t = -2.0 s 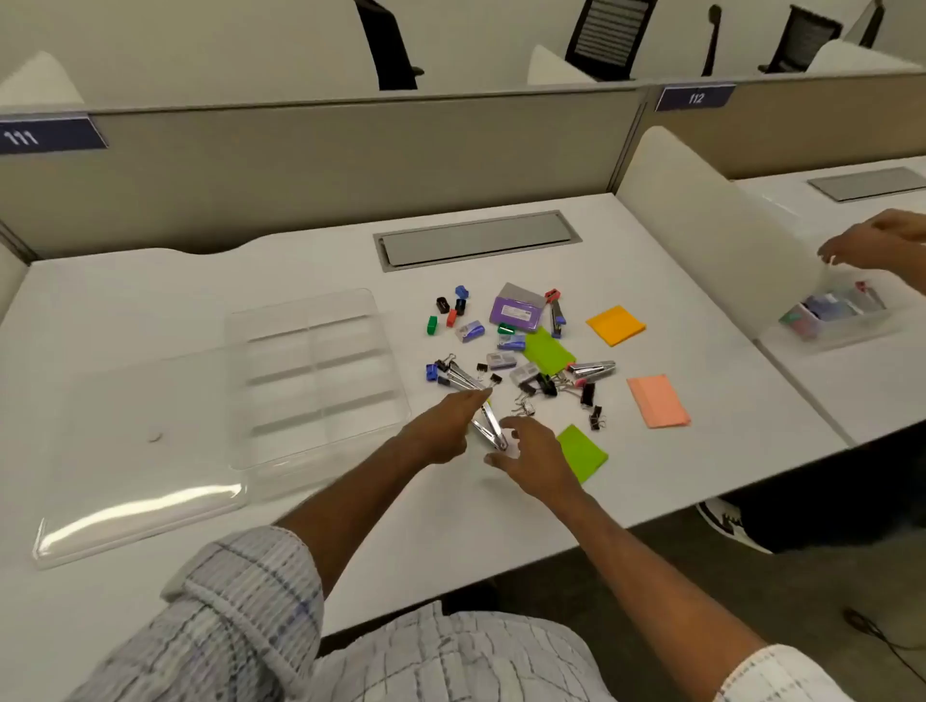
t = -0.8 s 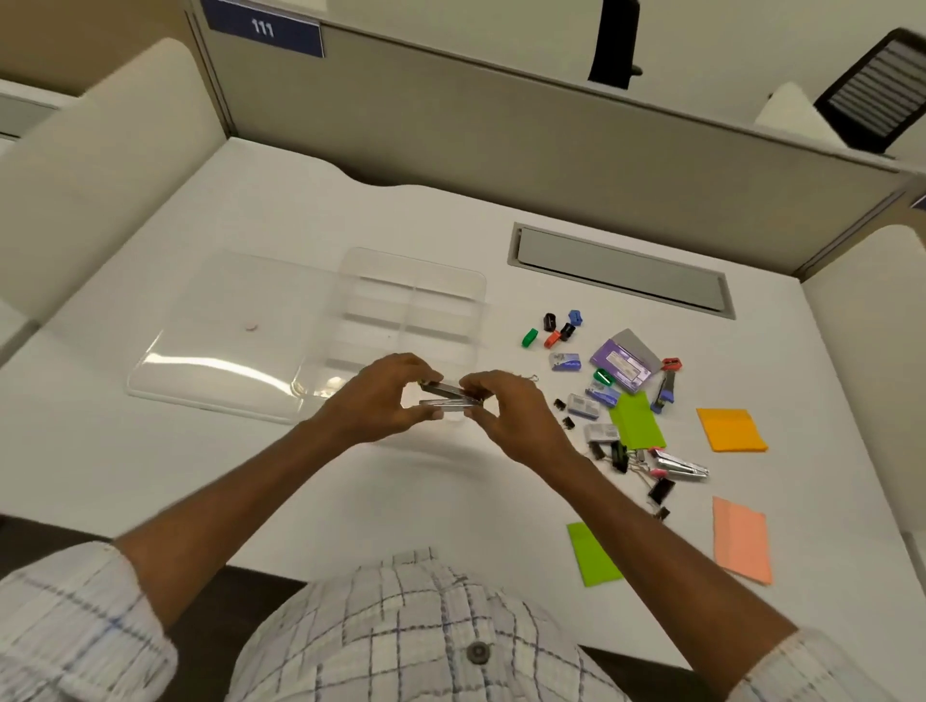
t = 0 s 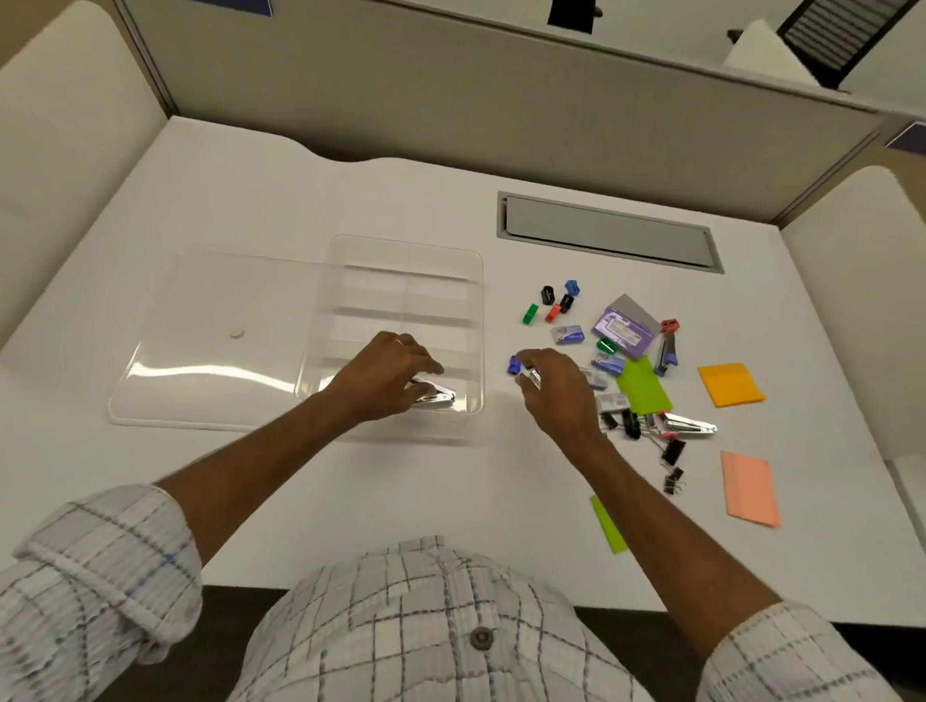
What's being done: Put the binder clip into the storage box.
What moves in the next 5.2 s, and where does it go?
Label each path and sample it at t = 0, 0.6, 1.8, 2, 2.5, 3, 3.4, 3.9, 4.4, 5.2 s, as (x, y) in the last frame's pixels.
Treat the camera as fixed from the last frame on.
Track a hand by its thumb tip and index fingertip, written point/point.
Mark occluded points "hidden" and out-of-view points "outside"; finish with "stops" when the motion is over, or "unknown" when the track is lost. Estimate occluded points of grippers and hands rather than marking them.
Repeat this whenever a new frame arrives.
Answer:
silver stapler with green tip: (531, 375) (541, 388) (436, 382) stops
silver stapler with pink tip: (686, 426) (686, 426) (686, 426) (686, 426) (686, 426) (680, 424) (736, 437) (757, 451) (713, 419) (532, 375)
silver stapler with blue tip: (667, 353) (667, 353) (667, 353) (667, 353) (667, 353) (667, 353) (670, 353) (666, 364) (661, 375) (440, 385)
left hand: (431, 385)/(440, 368) (524, 382)/(539, 353) (424, 393)/(428, 354) (434, 390)/(440, 360) (572, 427)/(581, 399) (630, 410)/(636, 385) (686, 369)/(677, 343) (676, 367)/(674, 349) (667, 381)/(680, 365) (462, 400)/(450, 381)
right hand: (523, 375)/(522, 356) (555, 409)/(558, 394) (499, 382)/(487, 357) (531, 396)/(519, 377) (680, 440)/(669, 417) (703, 439)/(690, 414) (745, 455)/(746, 430) (764, 465)/(763, 443) (712, 435)/(718, 416) (530, 391)/(532, 367)

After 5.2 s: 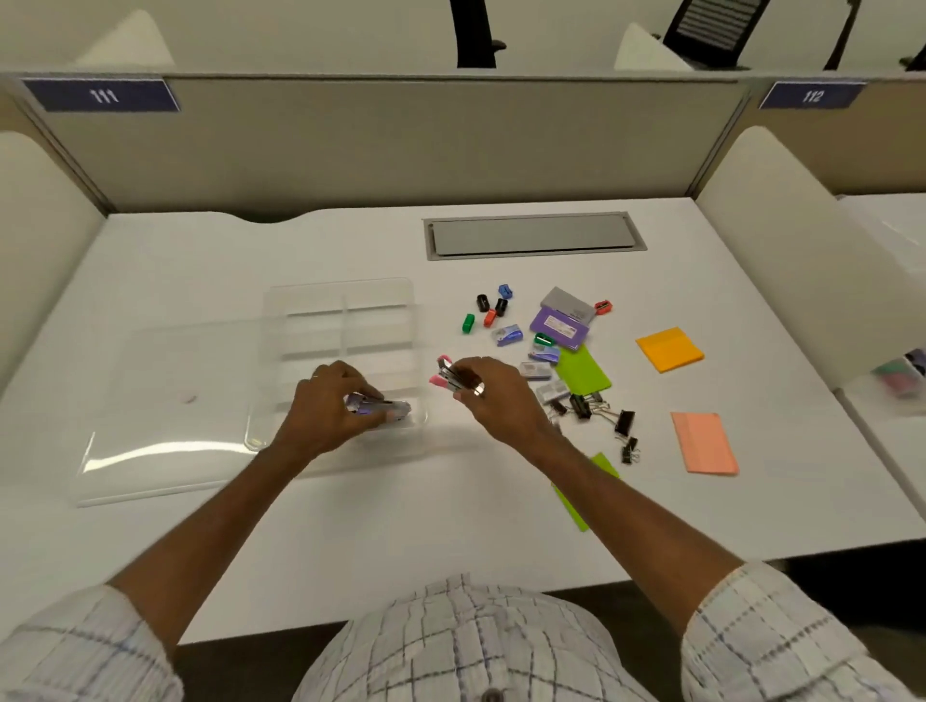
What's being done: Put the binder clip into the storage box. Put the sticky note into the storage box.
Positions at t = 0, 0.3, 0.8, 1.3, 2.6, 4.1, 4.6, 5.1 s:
silver stapler with pink tip: (457, 378) (406, 375) (380, 391) hidden (386, 390) stops
green sticky note pad: (584, 494) (584, 494) (584, 494) (584, 494) (593, 456) (514, 382) (400, 360) (366, 320)
salmon pink sticky note pad: (703, 441) (703, 441) (703, 441) (703, 441) (703, 441) (541, 395) (435, 361) (376, 340)
left hand: (393, 415)/(382, 400) (378, 419)/(368, 396) (360, 419)/(355, 405) (418, 403)/(423, 396) (570, 454)/(564, 450) (505, 402)/(505, 378) (402, 362)/(394, 352) (344, 331)/(335, 329)
right hand: (458, 393)/(457, 370) (411, 387)/(403, 371) (398, 397)/(382, 375) (474, 414)/(468, 397) (630, 456)/(632, 454) (543, 395)/(572, 374) (471, 357)/(473, 355) (401, 340)/(412, 338)

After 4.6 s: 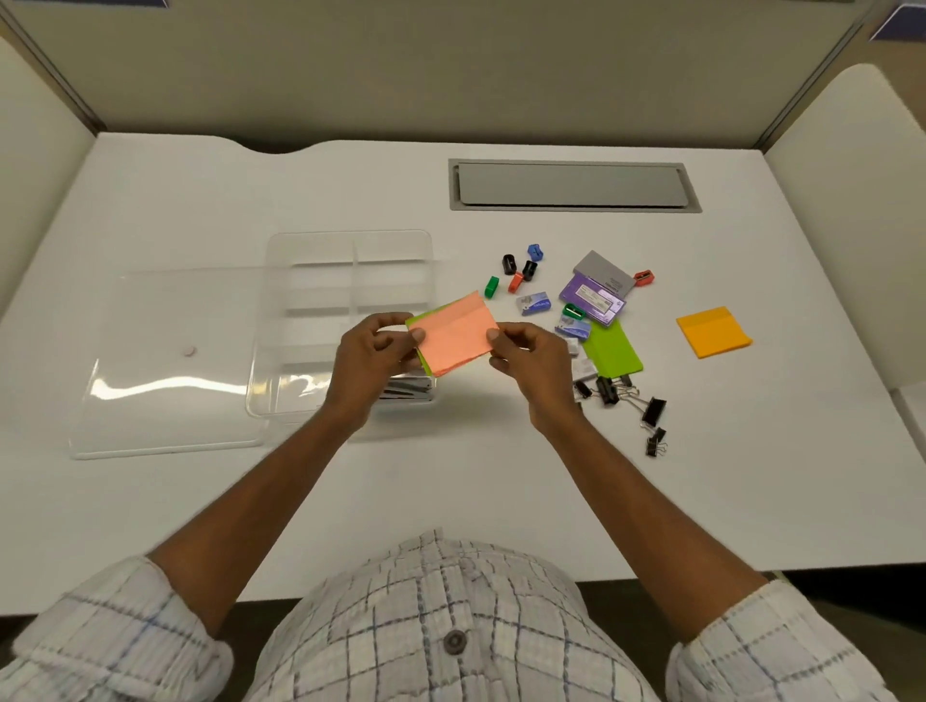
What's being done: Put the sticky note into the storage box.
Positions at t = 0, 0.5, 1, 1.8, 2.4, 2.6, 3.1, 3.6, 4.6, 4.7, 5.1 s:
green sticky note pad: (417, 333) (378, 281) hidden hidden hidden hidden hidden hidden hidden hidden hidden
salmon pink sticky note pad: (456, 334) (391, 304) (400, 324) (400, 324) (400, 324) (400, 324) (400, 324) (400, 324) hidden hidden hidden
green sticky note pad: (612, 349) (612, 349) (612, 349) (606, 346) (629, 325) (632, 329) (585, 340) (564, 348) hidden hidden hidden
orange sticky note pad: (713, 331) (713, 331) (713, 331) (713, 331) (713, 331) (713, 331) (709, 330) (673, 320) (417, 330) (406, 320) (391, 318)
left hand: (419, 335)/(410, 321) (356, 292)/(346, 288) (395, 322)/(397, 320) (575, 356)/(575, 346) (610, 328)/(603, 346) (622, 341)/(612, 324) (571, 346)/(568, 322) (555, 325)/(555, 314) (386, 314)/(375, 294) (375, 305)/(366, 288) (358, 286)/(352, 280)
right hand: (496, 334)/(498, 330) (419, 307)/(430, 306) (467, 332)/(467, 331) (603, 366)/(639, 353) (646, 341)/(645, 339) (648, 344)/(642, 347) (704, 341)/(743, 326) (703, 312)/(701, 318) (435, 324)/(456, 312) (426, 316)/(447, 306) (426, 304)/(436, 294)

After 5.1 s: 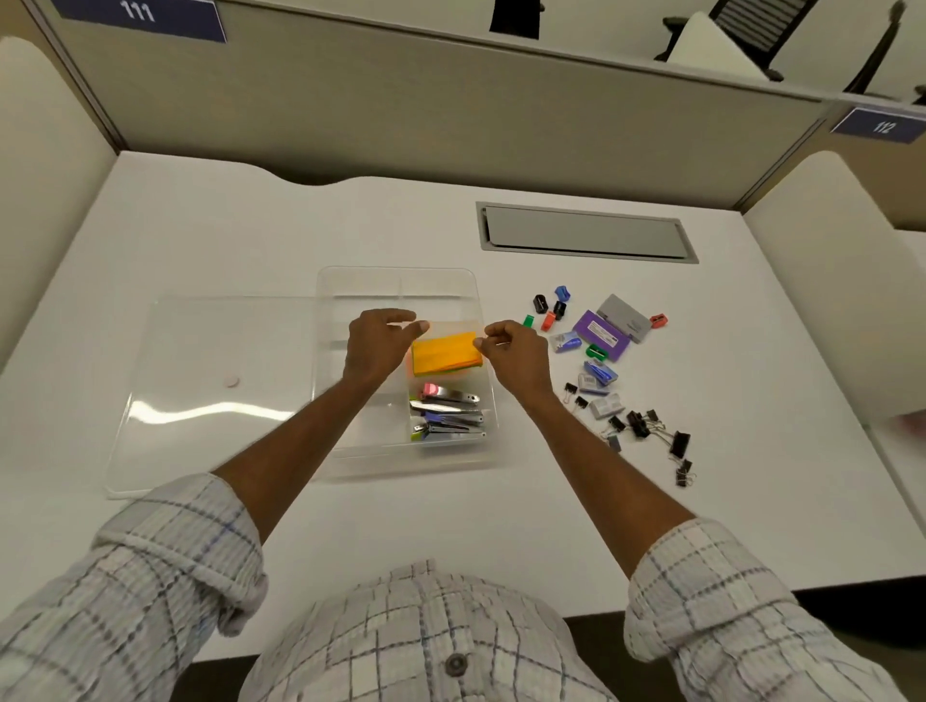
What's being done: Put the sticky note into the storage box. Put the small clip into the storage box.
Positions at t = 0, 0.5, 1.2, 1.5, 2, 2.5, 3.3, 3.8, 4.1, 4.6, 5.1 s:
white wrapped eraser: (606, 407) (606, 407) (602, 405) (603, 403) (651, 393) (632, 382) (551, 354) (476, 306) (449, 293) (480, 281) (468, 297)
blue and white wrapped erasers: (600, 372) (600, 372) (600, 372) (600, 372) (609, 383) (609, 369) (549, 351) (455, 286) (444, 287) (464, 300) (470, 303)
left hand: (424, 323)/(413, 317) (451, 358)/(455, 353) (576, 401)/(578, 386) (591, 391)/(595, 368) (601, 399)/(613, 368) (609, 372)/(601, 349) (528, 341)/(537, 339) (454, 294)/(432, 280) (446, 298)/(425, 276) (448, 307)/(446, 303) (431, 310)/(433, 295)
right hand: (485, 341)/(491, 332) (519, 370)/(518, 362) (603, 412)/(611, 396) (603, 413)/(615, 385) (645, 401)/(663, 376) (628, 388)/(635, 366) (541, 363)/(548, 331) (470, 321)/(473, 286) (444, 305)/(447, 269) (474, 299)/(479, 269) (472, 308)/(477, 287)

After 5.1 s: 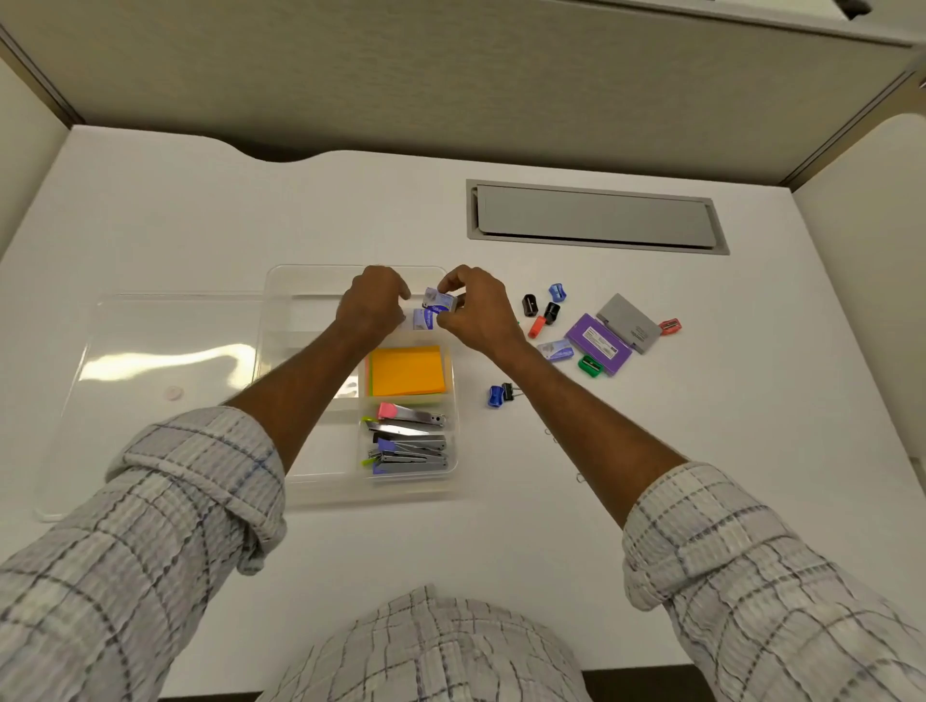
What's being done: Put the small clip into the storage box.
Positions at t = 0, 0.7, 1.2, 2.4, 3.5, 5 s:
blue and white wrapped eraser: (557, 350) (557, 350) (551, 354) (449, 320) (409, 317) (422, 317)
small black binder clips: (558, 420) (558, 420) (558, 420) (558, 420) (545, 438) (517, 467)
small grey-black binder clip: (596, 474) (596, 474) (596, 474) hidden hidden (576, 452)
left hand: (397, 315)/(401, 296) (406, 302)/(410, 294) (483, 317)/(491, 313) (447, 318)/(437, 309) (413, 304)/(416, 297) (530, 467)/(541, 462)
right hand: (438, 318)/(446, 293) (500, 304)/(494, 291) (555, 373)/(553, 333) (564, 427)/(568, 399) (559, 447)/(548, 433) (589, 470)/(590, 463)

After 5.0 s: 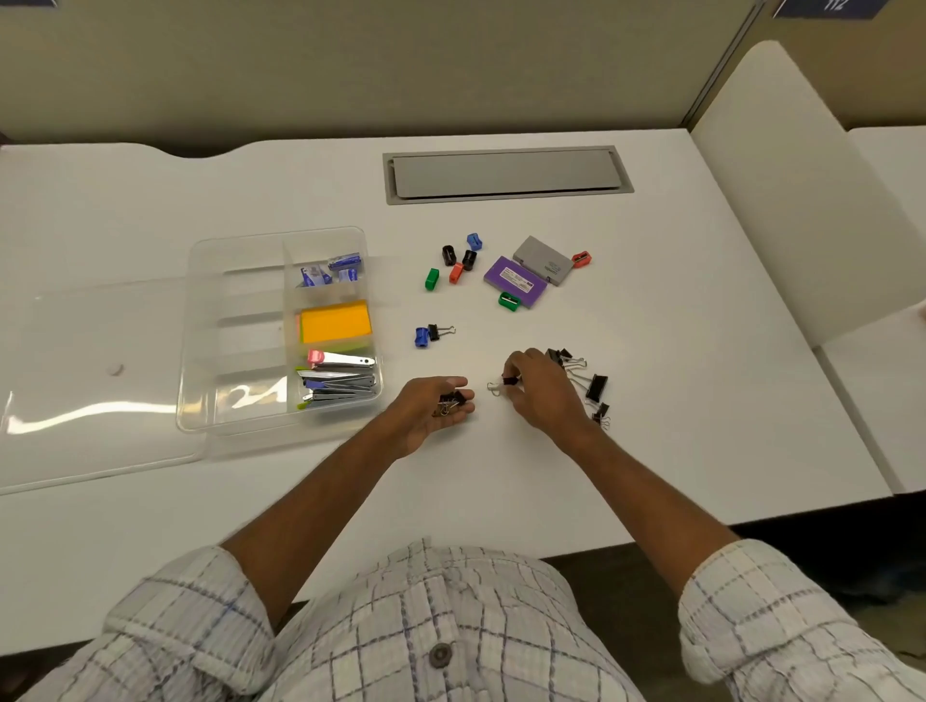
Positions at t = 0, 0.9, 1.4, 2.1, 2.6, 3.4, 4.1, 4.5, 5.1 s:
small black binder clips: (451, 401) (338, 327) (239, 250) (234, 285) stops
small grey-black binder clip: (508, 382) (354, 331) (251, 254) (271, 283) (271, 283) (271, 283) (271, 283) (271, 283) hidden
large black binder clip: (596, 388) (596, 388) (596, 388) (596, 388) (596, 388) (605, 365) (628, 374) (575, 368) (386, 310)
large black binder clip: (554, 358) (554, 358) (554, 358) (554, 358) (554, 358) (554, 358) (553, 350) (522, 341) (343, 292)
medium black binder clip: (510, 371) (510, 371) (510, 371) (510, 371) (510, 371) (519, 354) hidden hidden hidden
left hand: (452, 388)/(465, 386) (325, 328)/(326, 310) (205, 260)/(226, 242) (315, 290)/(321, 272) (486, 357)/(496, 340) (529, 355)/(530, 347) (555, 353)/(555, 343) (529, 336)/(521, 325) (331, 285)/(330, 275)
right hand: (511, 387)/(511, 381) (341, 328)/(332, 326) (250, 276)/(225, 259) (373, 317)/(369, 301) (574, 392)/(591, 368) (598, 373)/(606, 359) (616, 379)/(617, 363) (574, 365)/(574, 353) (376, 299)/(377, 292)

